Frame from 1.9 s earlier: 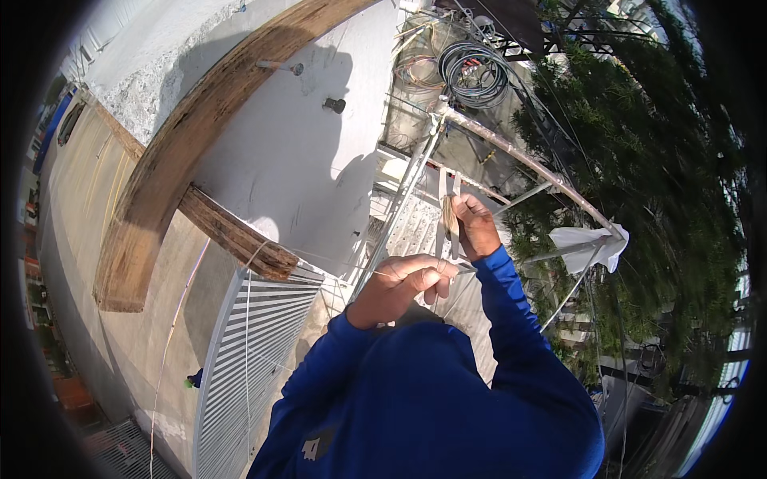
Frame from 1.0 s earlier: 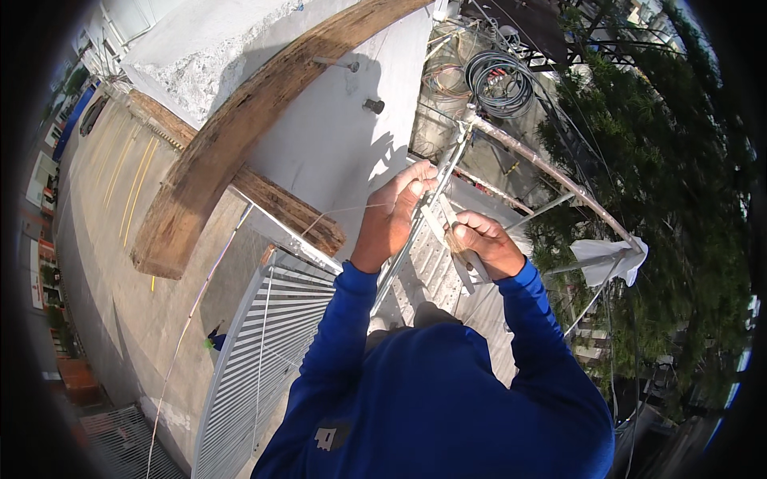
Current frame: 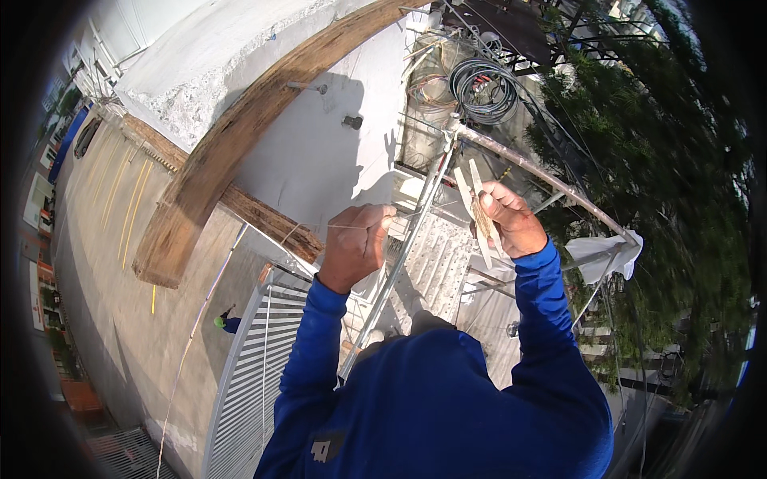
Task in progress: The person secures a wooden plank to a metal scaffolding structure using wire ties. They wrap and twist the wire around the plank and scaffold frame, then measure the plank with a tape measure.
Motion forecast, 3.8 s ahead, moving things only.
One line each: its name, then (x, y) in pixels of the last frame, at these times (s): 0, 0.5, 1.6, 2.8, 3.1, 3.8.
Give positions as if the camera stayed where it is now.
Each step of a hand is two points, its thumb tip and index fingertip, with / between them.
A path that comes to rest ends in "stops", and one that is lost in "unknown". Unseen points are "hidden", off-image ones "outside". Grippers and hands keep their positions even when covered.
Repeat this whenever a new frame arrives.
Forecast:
flat H-shaped string winder: (481, 214) (473, 220) (463, 185) (492, 205) (497, 201) (475, 238)
thin pale string line: (357, 226) (357, 217) (371, 250) (305, 258) (307, 265) (310, 187)
left hand: (385, 222)/(391, 213) (380, 215)/(385, 196) (415, 260)/(419, 256) (336, 225)/(336, 215) (344, 233)/(339, 219) (326, 154)/(321, 153)
right hand: (486, 196)/(472, 197) (476, 198)/(463, 204) (481, 177)/(470, 173) (493, 200)/(487, 201) (502, 191)/(493, 192) (475, 238)/(470, 238)

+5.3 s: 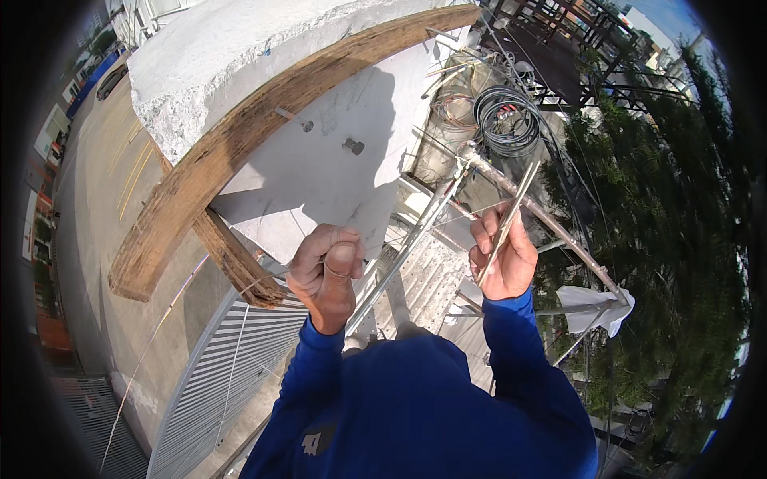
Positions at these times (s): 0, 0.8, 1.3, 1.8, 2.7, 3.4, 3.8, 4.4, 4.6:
flat H-shaped string winder: (507, 223) (414, 262) (511, 182) (428, 165) (528, 174) (412, 294) (410, 337) (429, 276) (413, 306)
thin pale string line: (326, 263) (329, 241) (331, 280) (348, 274) (439, 250) (387, 262) (313, 225) (286, 232) (302, 222)
left hand: (344, 248)/(352, 236) (358, 215)/(363, 193) (357, 267)/(368, 253) (387, 281)/(401, 261) (410, 285)/(412, 261) (374, 216)/(369, 196) (326, 181)/(329, 167) (306, 184)/(307, 170) (343, 171)/(339, 160)
right hand: (520, 214)/(502, 214) (419, 264)/(417, 257) (533, 175)/(514, 173) (420, 170)/(425, 166) (535, 161)/(526, 167) (417, 274)/(417, 271) (417, 341)/(411, 331) (435, 277)/(431, 280) (419, 310)/(417, 309)

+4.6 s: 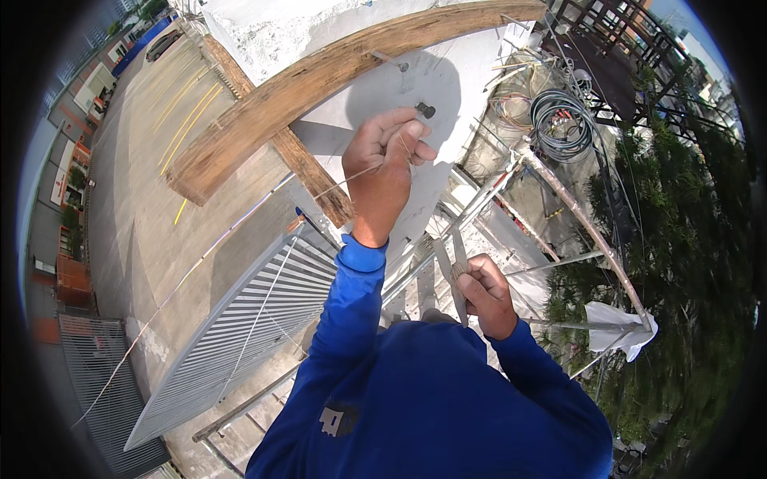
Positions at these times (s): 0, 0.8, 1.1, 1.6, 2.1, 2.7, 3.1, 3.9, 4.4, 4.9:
flat H-shaped string winder: (458, 273) (465, 158) (461, 269) (552, 222) (511, 130) (592, 64) (500, 216) (524, 185) (531, 151) (487, 237)
thin pale string line: (366, 170) (397, 222) (388, 197) (405, 216) (362, 266) (437, 188) (467, 256) (452, 226) (471, 218) (470, 198)
left hand: (414, 124)/(410, 117) (424, 236)/(438, 210) (418, 184)/(423, 159) (428, 213)/(438, 195) (376, 286)/(346, 259) (345, 286)/(350, 274) (416, 273)/(433, 251) (429, 230)/(436, 233) (451, 272)/(455, 266) (461, 168)/(464, 163)
right hand: (464, 278)/(461, 277) (476, 167)/(474, 167) (469, 274)/(461, 270) (568, 217)/(543, 213) (527, 106)/(506, 108) (619, 53)/(596, 46) (499, 219)/(503, 208) (526, 197)/(521, 186) (541, 146)/(531, 149) (493, 245)/(487, 237)

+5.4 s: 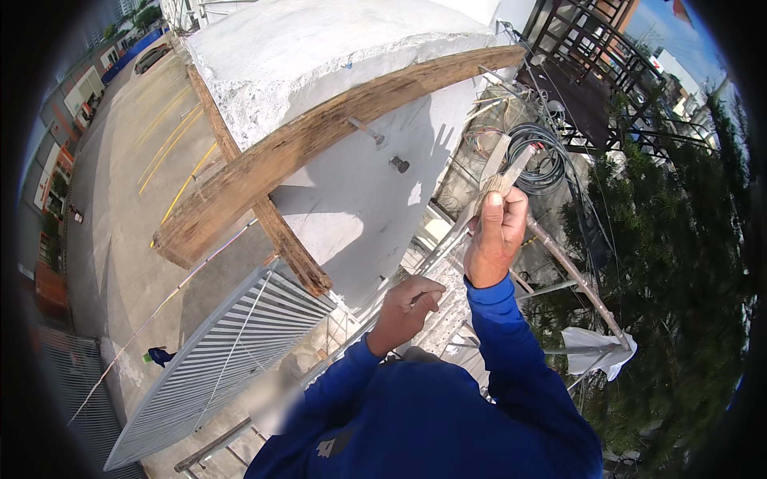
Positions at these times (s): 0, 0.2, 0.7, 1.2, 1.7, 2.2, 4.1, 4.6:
flat H-shaped string winder: (496, 187) (458, 233) (489, 205) (455, 265) (431, 250) (425, 300) (463, 235) (451, 232)
thin pale string line: (453, 257) (436, 249) (446, 267) (432, 254) (415, 261) (413, 296) (388, 308) (425, 280)
left hand: (439, 293)/(441, 290) (414, 262)/(420, 258) (435, 299)/(436, 299) (419, 247)/(422, 246) (392, 270)/(401, 264) (404, 296)/(424, 304) (346, 322)/(352, 319) (337, 329)/(345, 325)
right hand: (492, 200)/(488, 195) (456, 241)/(459, 235) (490, 213)/(487, 209) (465, 281)/(460, 271) (434, 258)/(438, 251) (432, 289)/(421, 301) (500, 254)/(456, 203) unknown

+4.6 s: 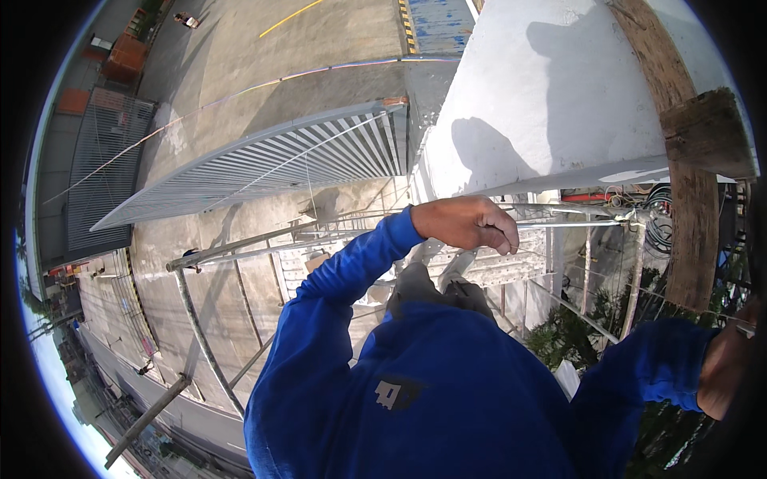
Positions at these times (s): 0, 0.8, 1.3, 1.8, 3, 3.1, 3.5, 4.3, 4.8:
flat H-shaped string winder: (733, 346) hidden hidden (694, 275) (664, 305) (667, 306) (680, 316) stops
thin pale string line: (623, 285) (656, 315) (655, 274) (602, 255) (575, 267) (586, 267) (586, 275) (591, 276) (592, 276)
left hand: (506, 251)/(513, 252) (513, 272)/(522, 270) (517, 258)/(523, 251) (501, 242)/(504, 244) (466, 224)/(471, 225) (473, 224)/(476, 224) (482, 234)/(480, 231) (481, 236)/(484, 226) (487, 236)/(491, 227)

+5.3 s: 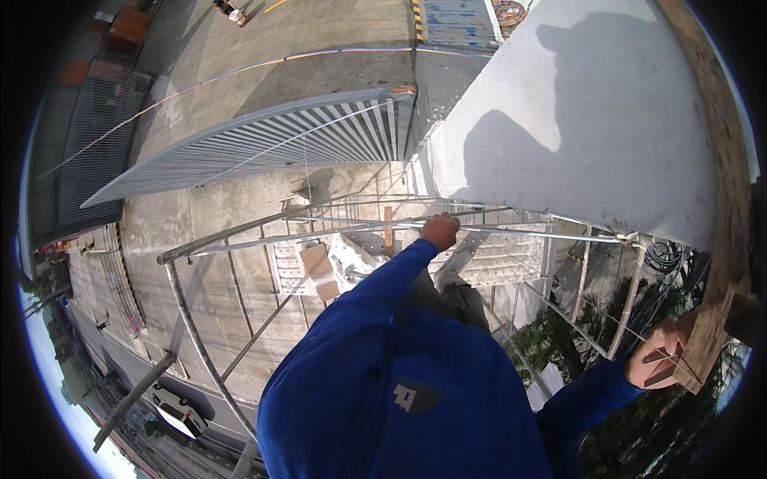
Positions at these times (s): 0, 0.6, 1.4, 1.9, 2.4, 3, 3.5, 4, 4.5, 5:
flat H-shaped string winder: (671, 362) (674, 361) (658, 309) (624, 295) (666, 290) (644, 304) (596, 382) (629, 433) (671, 394) (706, 379)
thin pale string line: (587, 303) (584, 304) (581, 301) (574, 291) (561, 235) (573, 252) (595, 283) (615, 315) (617, 307) (628, 331)
left hand: (454, 228)/(453, 227) (444, 232)/(442, 231) (464, 242)/(466, 239) (463, 256)/(464, 253) (519, 273)/(530, 265) (496, 279)/(505, 265) (529, 259)/(538, 252) (512, 235)/(513, 230) (503, 258)/(503, 256) (504, 276)/(507, 271)
right hand: (693, 357)/(705, 331) (702, 346)/(709, 329) (673, 306)/(669, 294) (642, 284)/(637, 281) (675, 294)/(679, 289) (641, 311)/(648, 293) (597, 398)/(597, 372) (624, 441)/(633, 422) (674, 402)/(681, 385) (711, 389)/(721, 368)

